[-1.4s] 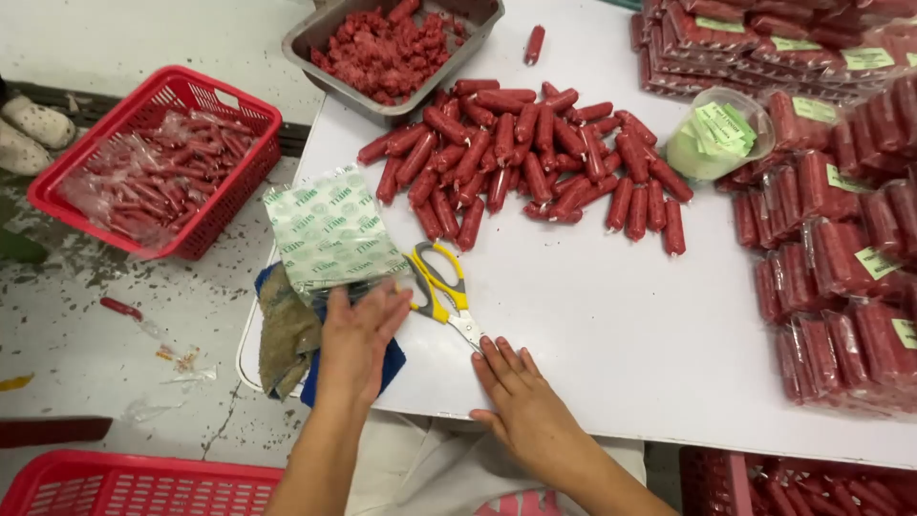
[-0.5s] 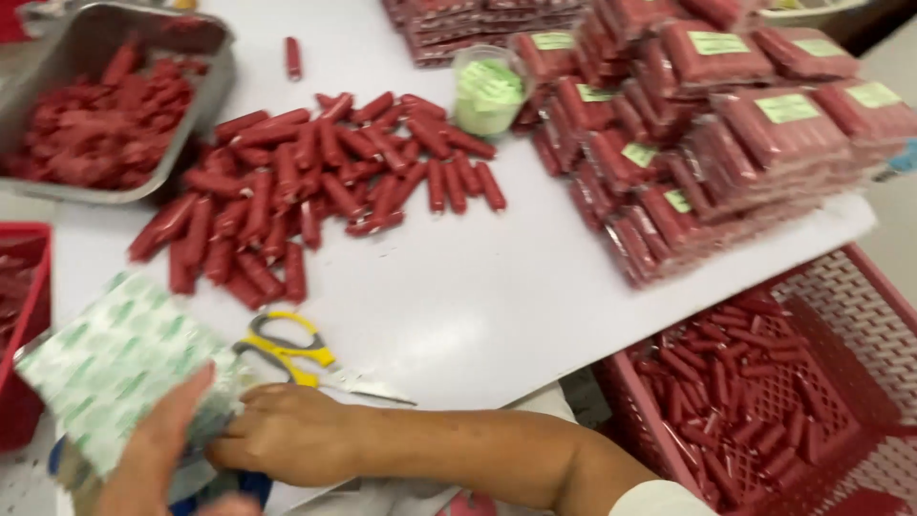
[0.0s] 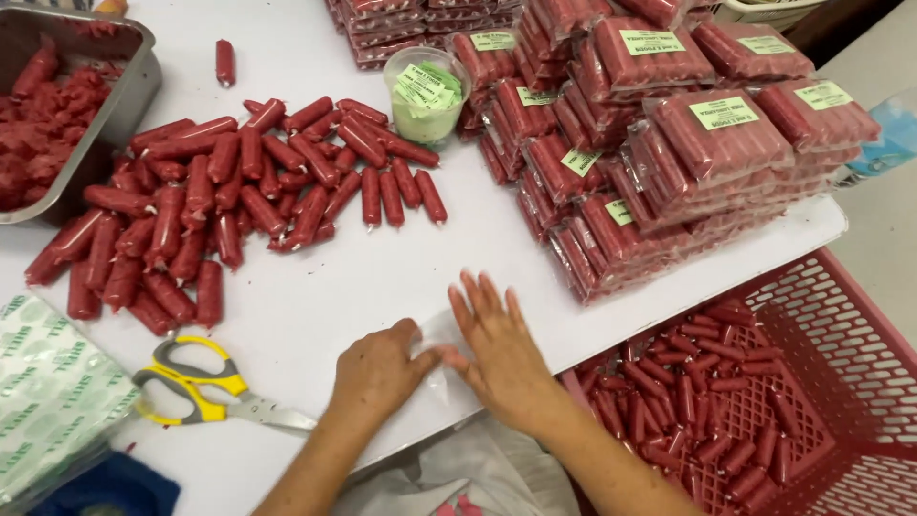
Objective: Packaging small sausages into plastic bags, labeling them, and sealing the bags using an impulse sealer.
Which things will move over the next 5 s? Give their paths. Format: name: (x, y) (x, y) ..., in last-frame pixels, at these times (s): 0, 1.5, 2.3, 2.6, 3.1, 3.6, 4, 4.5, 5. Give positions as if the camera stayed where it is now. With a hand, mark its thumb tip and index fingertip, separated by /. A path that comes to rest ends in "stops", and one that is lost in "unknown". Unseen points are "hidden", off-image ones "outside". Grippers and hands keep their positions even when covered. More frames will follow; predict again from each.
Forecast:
clear plastic bag: (441, 351) (481, 325) (486, 318) (490, 323) (496, 315) (494, 310) (501, 315) (467, 314) (461, 324)
small red sausage: (407, 182) (388, 227) (430, 283) (430, 283) (430, 283) (430, 283) hidden hidden hidden
small red sausage: (391, 198) (391, 198) (391, 198) (350, 262) (421, 283) (416, 292) hidden hidden hidden
bunch of red sausages: hidden hidden hidden hidden hidden hidden (439, 284) (441, 411) (433, 407)
left hand: (452, 348)/(413, 344) (394, 246)/(382, 199) (391, 276)/(383, 249) (364, 268)/(352, 234) (439, 301)/(428, 277) (326, 228)/(311, 189) (451, 316)/(457, 284) (427, 441)/(458, 372) (436, 418)/(435, 361)
right hand: (444, 354)/(451, 290) (465, 366)/(452, 358) (470, 379)/(458, 365) (480, 387)/(471, 377) (481, 384)/(464, 361) (491, 382)/(466, 363) (485, 383)/(463, 373) (480, 397)/(444, 356) (470, 401)/(414, 353)

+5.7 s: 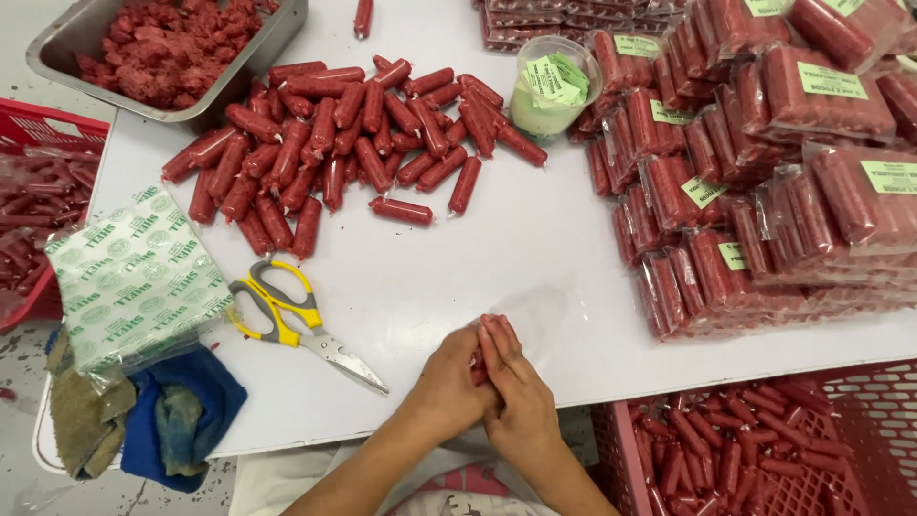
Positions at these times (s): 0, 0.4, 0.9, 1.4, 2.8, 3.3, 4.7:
clear plastic bag: (527, 330) (501, 323) (473, 306) (452, 296) (456, 320) (453, 323) (467, 337)
bunch of red sausages: (487, 358) (509, 333) (497, 295) (476, 288) (481, 309) (484, 309) (476, 307)
left hand: (492, 385)/(504, 362) (464, 367)/(474, 303) (473, 363)/(482, 313) (463, 291)/(447, 268) (453, 317)/(443, 305) (413, 353)/(434, 326) (392, 340)/(374, 284)
right hand: (498, 392)/(482, 330) (471, 415)/(434, 350) (541, 298)/(539, 277) (504, 312)/(509, 291) (493, 328)/(495, 292) (496, 325)/(501, 280) (439, 397)/(431, 327)

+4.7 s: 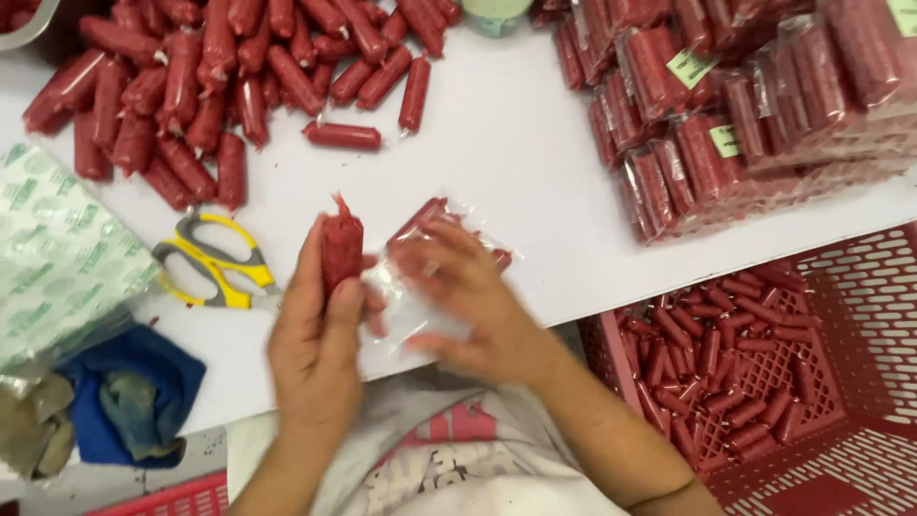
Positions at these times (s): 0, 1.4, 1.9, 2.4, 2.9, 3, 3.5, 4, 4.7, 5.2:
clear plastic bag: (437, 272) (474, 229) (468, 229) (448, 245) (446, 238) (451, 245) (473, 252) (496, 256) (464, 268) (474, 272)
bunch of red sausages: (444, 236) (505, 204) (481, 203) (451, 221) (455, 211) (454, 215) (482, 229) (512, 236) (493, 266) (501, 272)
left hand: (351, 286)/(318, 224) (469, 269)/(448, 276) (423, 268)/(415, 275) (419, 296)/(406, 297) (408, 296)/(406, 285) (427, 298)/(437, 242) (480, 274)/(479, 252) (499, 260)/(501, 250) (473, 297)/(393, 220) (483, 267)/(419, 203)
right hand: (414, 343)/(394, 266) (523, 168)/(500, 114) (480, 258)/(454, 219) (433, 276)/(439, 249) (472, 272)/(462, 228) (505, 292)/(496, 276) (500, 318)/(495, 315) (486, 326)/(483, 322) (475, 307)/(479, 223) (473, 332)/(491, 220)

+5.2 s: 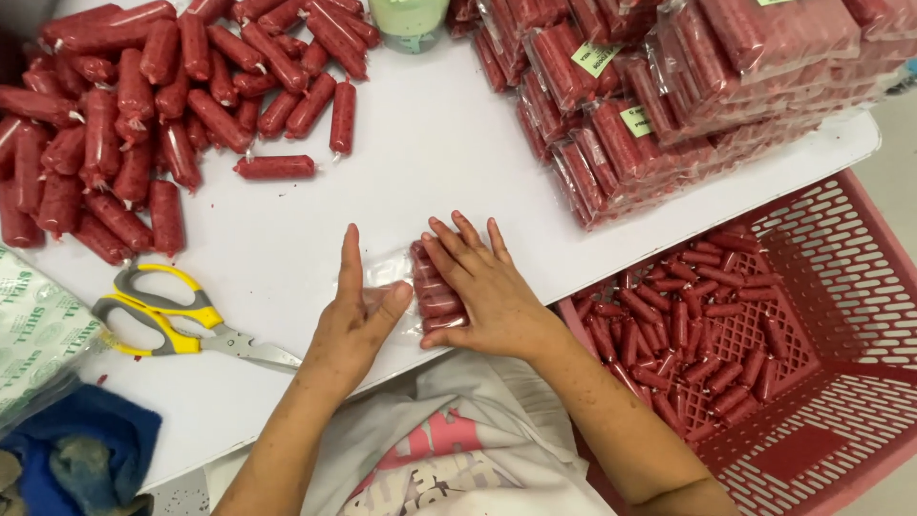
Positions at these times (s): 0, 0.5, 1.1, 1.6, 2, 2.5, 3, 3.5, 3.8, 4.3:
clear plastic bag: (415, 291) (415, 287) (412, 289) (394, 299) (409, 294) (409, 294) (409, 294) (403, 299) (419, 289) (412, 297)
green paper label: hidden hidden hidden hidden hidden outside (417, 57) (259, 280) (383, 285) (394, 303)
left hand: (407, 288)/(345, 233) (446, 342)/(369, 245) (380, 336)/(323, 257) (324, 263)/(239, 198) (365, 346)/(346, 307) (344, 335)/(333, 292) (325, 309)/(290, 261) (244, 293)/(236, 290) (366, 294)/(371, 294) (386, 313)/(382, 325)
right hand: (420, 351)/(420, 239) (420, 344)/(423, 246) (419, 328)/(426, 242) (397, 339)/(383, 270) outside outside (408, 92)/(409, 38) (436, 365)/(445, 232) (450, 356)/(439, 236) (462, 351)/(438, 240)

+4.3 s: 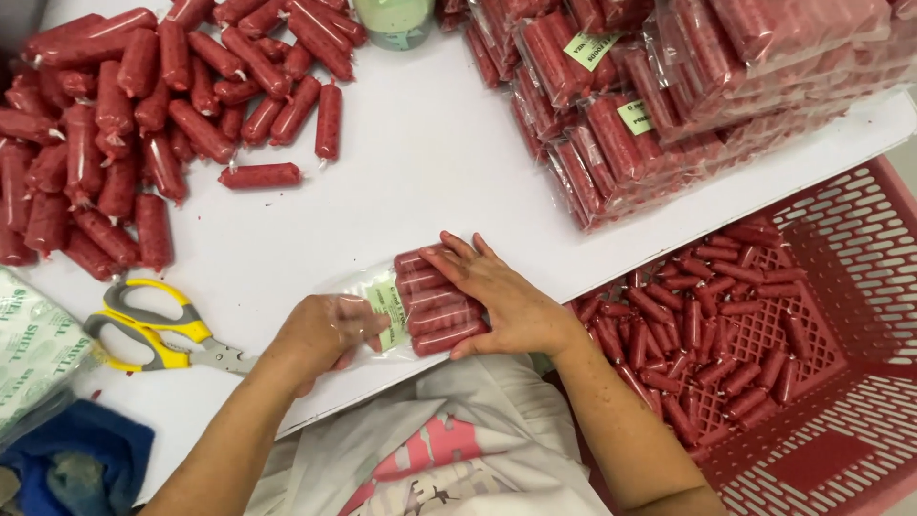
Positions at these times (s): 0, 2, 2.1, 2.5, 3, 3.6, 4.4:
clear plastic bag: (408, 304) (373, 309) (369, 313) (431, 326) (414, 300) (426, 311) (438, 234)
bunch of red sausages: (438, 300) (371, 322) (371, 317) (431, 317) (437, 325) (425, 311) (438, 234)
green paper label: (385, 314) hidden hidden hidden hidden (434, 331) (433, 207)
plastic tub of green labels: (394, 16) (394, 16) (394, 16) (394, 16) (394, 16) (394, 16) outside
left hand: (378, 325)/(373, 337) (264, 324)/(259, 291) (344, 307)/(332, 283) (373, 364)/(388, 340) (408, 372)/(391, 331) (415, 349)/(412, 322) (371, 10)/(378, 2)
right hand: (452, 366)/(426, 251) (421, 286)/(415, 288) (437, 296)/(433, 303) (492, 301)/(478, 308) (463, 292)/(473, 252) (452, 319)/(479, 220) (443, 263)/(412, 228)

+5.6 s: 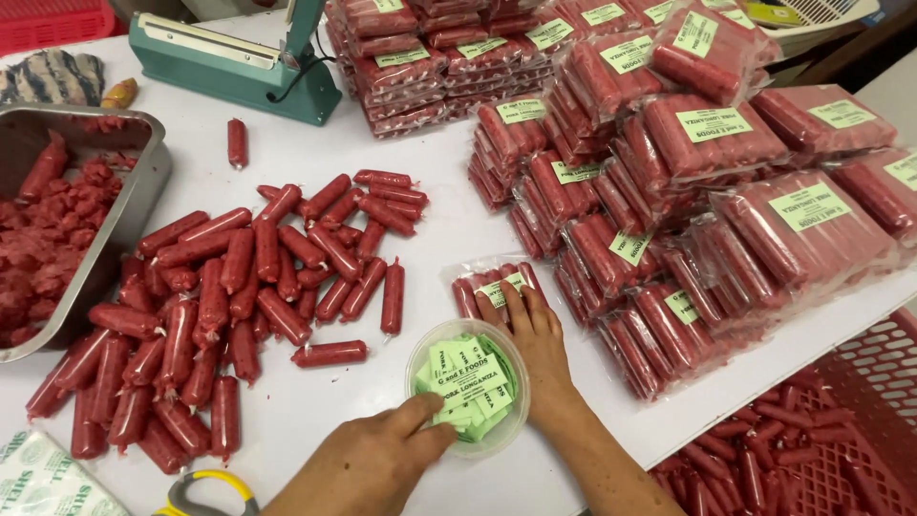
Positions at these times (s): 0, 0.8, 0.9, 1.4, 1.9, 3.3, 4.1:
clear plastic bag: (491, 290) (487, 286) (483, 281) (433, 216) (425, 204) (394, 235) (394, 235)
bunch of red sausages: (491, 292) (487, 289) (483, 284) (433, 216) (425, 204) (394, 235) (394, 235)
green paper label: (500, 288) (495, 282) (489, 276) (438, 207) (423, 197) (394, 226) (394, 226)
plastic tub of green labels: (466, 387) (469, 386) (469, 386) (469, 386) (469, 386) outside outside
handful of red sausages: (365, 222) (359, 249) (354, 254) (345, 268) (328, 269) (290, 297) (290, 297)
green-printed pack of plastic bags: (50, 484) (50, 484) (50, 484) (50, 484) (50, 484) (50, 484) outside
left hand: (415, 457)/(444, 427) (398, 243)/(395, 228) (391, 251)/(390, 235) (383, 271)/(386, 247) (402, 260)/(393, 231) outside outside
right hand: (476, 358)/(483, 296) (484, 333)/(473, 293) (482, 325)/(468, 286) (431, 255)/(417, 215) (435, 242)/(420, 185) outside outside

